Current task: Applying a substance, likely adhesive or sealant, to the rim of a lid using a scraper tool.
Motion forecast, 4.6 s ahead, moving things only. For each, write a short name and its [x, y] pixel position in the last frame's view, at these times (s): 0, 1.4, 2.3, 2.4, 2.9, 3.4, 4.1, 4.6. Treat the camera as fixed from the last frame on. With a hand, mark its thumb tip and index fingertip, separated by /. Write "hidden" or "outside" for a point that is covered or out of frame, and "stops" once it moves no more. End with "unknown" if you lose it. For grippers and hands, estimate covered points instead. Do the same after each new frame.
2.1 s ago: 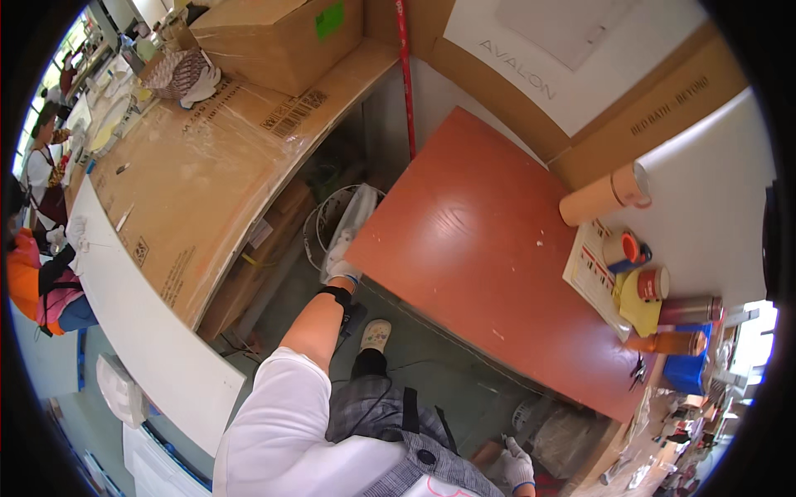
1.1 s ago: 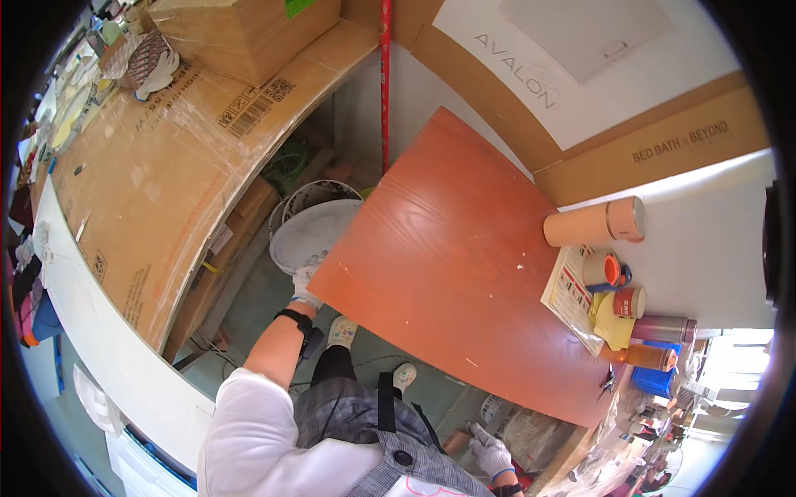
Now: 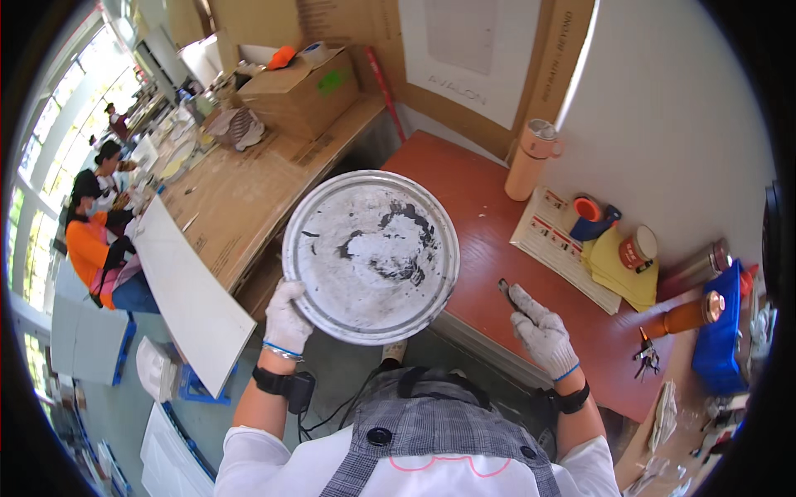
round paint-stained metal lid: [371, 257] [428, 232] [428, 235] stops
small metal scraper: [512, 299] [455, 203] [458, 206] [458, 200] [456, 199] [451, 207] [441, 209] [439, 220]
left hand: [299, 288]/[308, 264] [403, 196]/[404, 181] stops
right hand: [512, 321]/[510, 293] [455, 202]/[463, 209] [460, 205]/[468, 212] [458, 204]/[465, 209] [455, 196]/[466, 210] [452, 203]/[462, 213] [441, 215]/[447, 213] [445, 223]/[448, 222]

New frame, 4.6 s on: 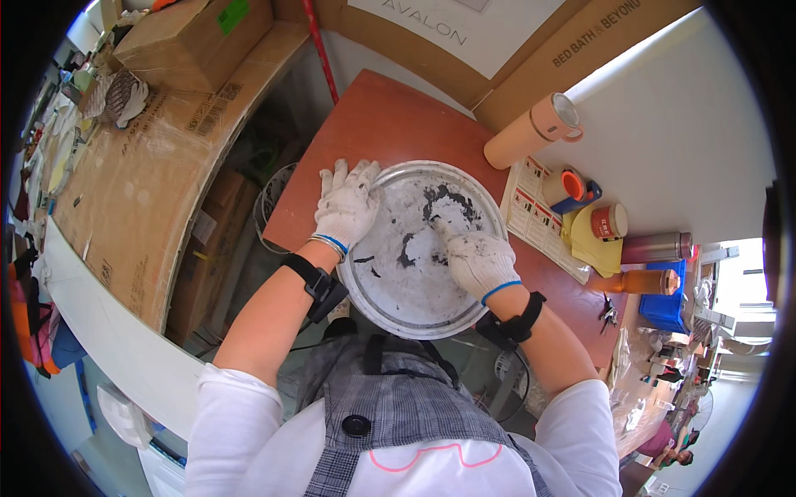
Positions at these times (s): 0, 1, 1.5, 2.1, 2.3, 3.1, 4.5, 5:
small metal scraper: [437, 225] [405, 226] [402, 234] [380, 265] [378, 261] [383, 258] [366, 262] [359, 264]
right hand: [451, 234]/[445, 224] [422, 245]/[414, 230] [417, 250]/[406, 230] [403, 286]/[384, 263] [409, 284]/[389, 262] [410, 269]/[386, 256] [396, 279]/[374, 262] [386, 279]/[368, 262]

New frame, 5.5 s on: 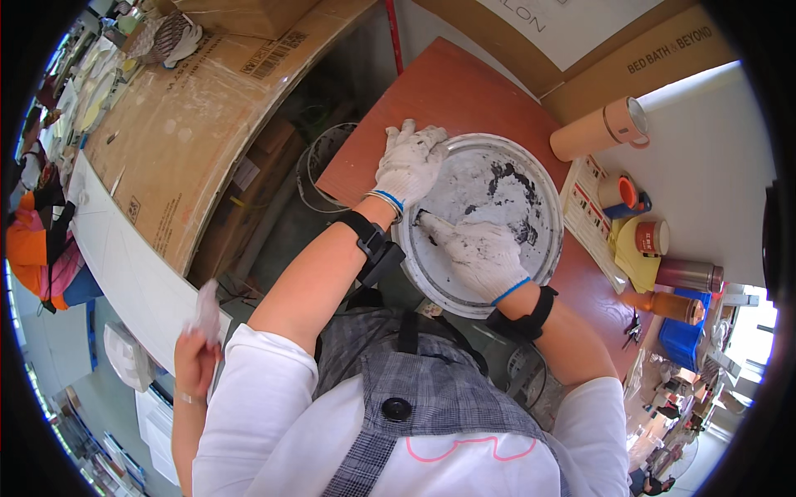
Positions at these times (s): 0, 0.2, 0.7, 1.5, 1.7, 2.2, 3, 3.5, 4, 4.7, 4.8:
round paint-stained metal lid: [478, 226] [476, 227] [485, 236] [484, 233] [483, 238] [486, 254] [486, 255] [485, 256] [483, 259] [489, 263] [488, 262]
small metal scraper: [423, 219] [429, 228] [427, 235] [442, 247] [447, 260] [446, 260] [444, 261] [444, 262] [442, 269] [449, 263] [450, 270]
left hand: [443, 149]/[442, 137] [441, 150]/[439, 136] [451, 156]/[448, 142] [446, 154]/[443, 140] [445, 163]/[441, 139] [438, 212]/[413, 180] [415, 251]/[392, 227] stops
right hand: [451, 245]/[437, 223] [453, 251]/[436, 227] [456, 258]/[434, 236] [468, 276]/[447, 248] [473, 284]/[450, 259] [476, 289]/[457, 264] [469, 285]/[455, 262] [473, 285]/[452, 262] [465, 289]/[447, 268] [470, 284]/[455, 262] [470, 286]/[454, 264]

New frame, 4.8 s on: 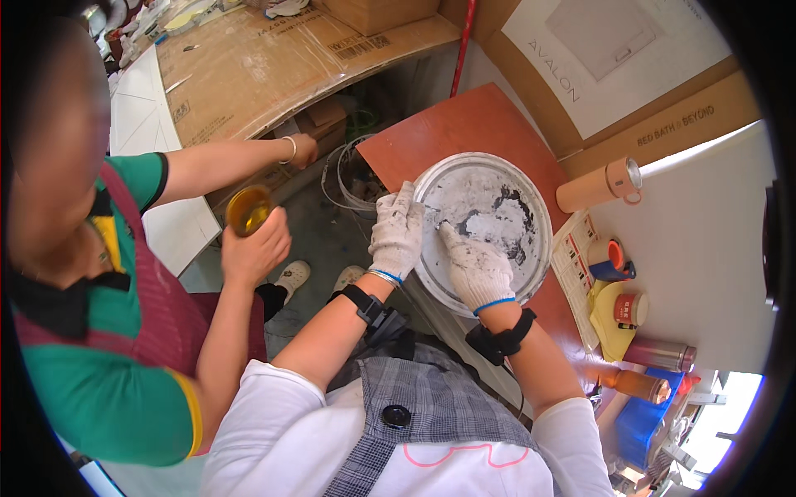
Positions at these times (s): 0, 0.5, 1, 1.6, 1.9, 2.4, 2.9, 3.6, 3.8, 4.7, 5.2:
round paint-stained metal lid: [478, 234] [479, 237] [481, 232] [480, 228] [478, 226] [481, 219] [478, 212] stops
small metal scraper: [443, 227] [448, 220] [450, 211] [449, 210] [447, 210] [447, 202] [445, 192] [444, 198] stops
right hand: [456, 246]/[447, 226] [463, 242]/[453, 223] [465, 233]/[455, 217] [463, 234]/[451, 214] [461, 235]/[450, 211] [459, 231]/[451, 204] [455, 223]/[448, 197] stops

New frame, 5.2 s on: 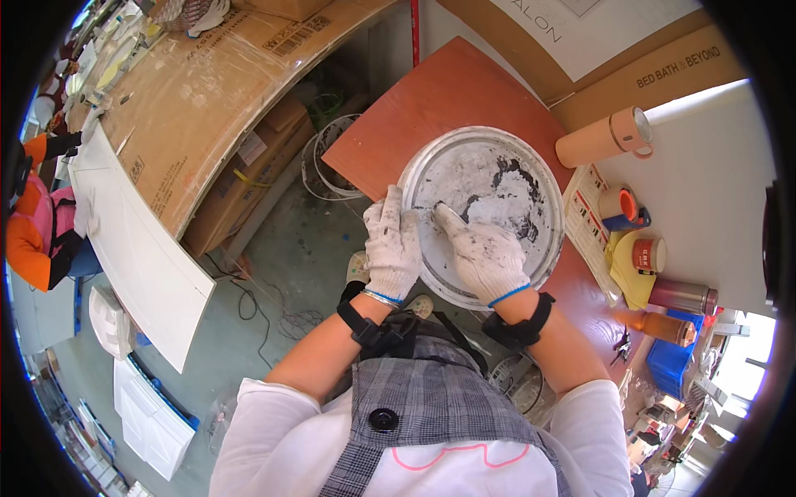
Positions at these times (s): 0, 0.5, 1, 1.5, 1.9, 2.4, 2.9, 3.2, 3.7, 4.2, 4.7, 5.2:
round paint-stained metal lid: [481, 217] [480, 215] [478, 216] [481, 216] [480, 216] [481, 217] [480, 214] [483, 215] [499, 216] [504, 221] [528, 219] [505, 227]
small metal scraper: [439, 210] [426, 201] [431, 205] [442, 181] [441, 180] [440, 182] [437, 174] [436, 172] [558, 271] [568, 291] [566, 282] [548, 256]
left hand: [412, 217]/[391, 188] [406, 214]/[392, 188] [405, 214]/[390, 187] [408, 215]/[391, 187] [409, 215]/[391, 186] [409, 214]/[393, 188] [408, 214]/[390, 186] [409, 211]/[395, 183] [418, 200]/[394, 168] [421, 225]/[384, 176] [440, 193]/[408, 152] [423, 226]/[388, 175]
right hand: [461, 241]/[447, 215] [454, 233]/[433, 203] [455, 231]/[436, 207] [461, 208]/[448, 184] [458, 201]/[447, 180] [458, 202]/[446, 181] [452, 195]/[443, 179] [456, 200]/[444, 175] [553, 288]/[555, 255] [563, 308]/[571, 278] [563, 299]/[567, 267] [548, 278]/[547, 244]

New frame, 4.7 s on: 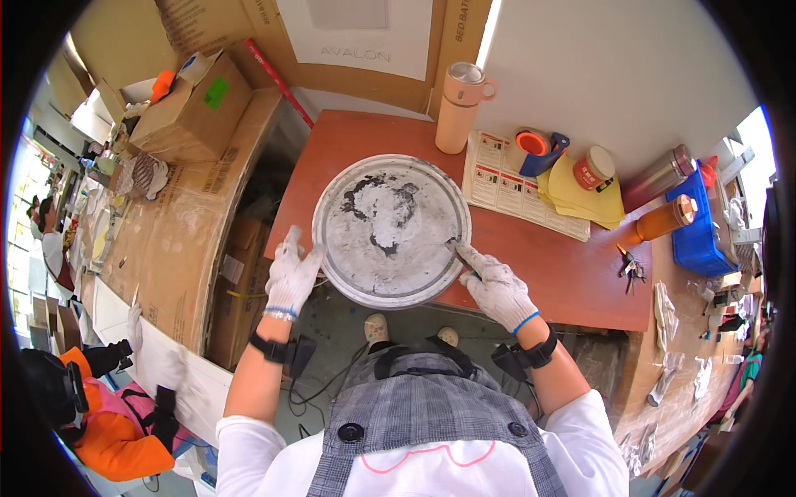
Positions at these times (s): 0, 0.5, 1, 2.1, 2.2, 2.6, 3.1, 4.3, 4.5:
round paint-stained metal lid: [392, 231] [384, 246] [376, 238] [376, 234] [374, 233] [378, 230] [375, 235] [372, 237] [378, 236]
small metal scraper: [464, 258] [432, 247] [401, 206] [389, 200] [389, 195] [396, 183] [390, 197] [383, 207] [377, 194]
left hand: [322, 250]/[297, 233] [325, 277]/[298, 254] [326, 213]/[316, 193] stops
right hand: [467, 274]/[460, 245] [440, 265]/[428, 238] [408, 214]/[408, 208] [398, 206]/[388, 196] [400, 206]/[394, 196] [402, 196]/[400, 187] [396, 201]/[401, 195] [397, 211]/[385, 203] [386, 202]/[383, 194]

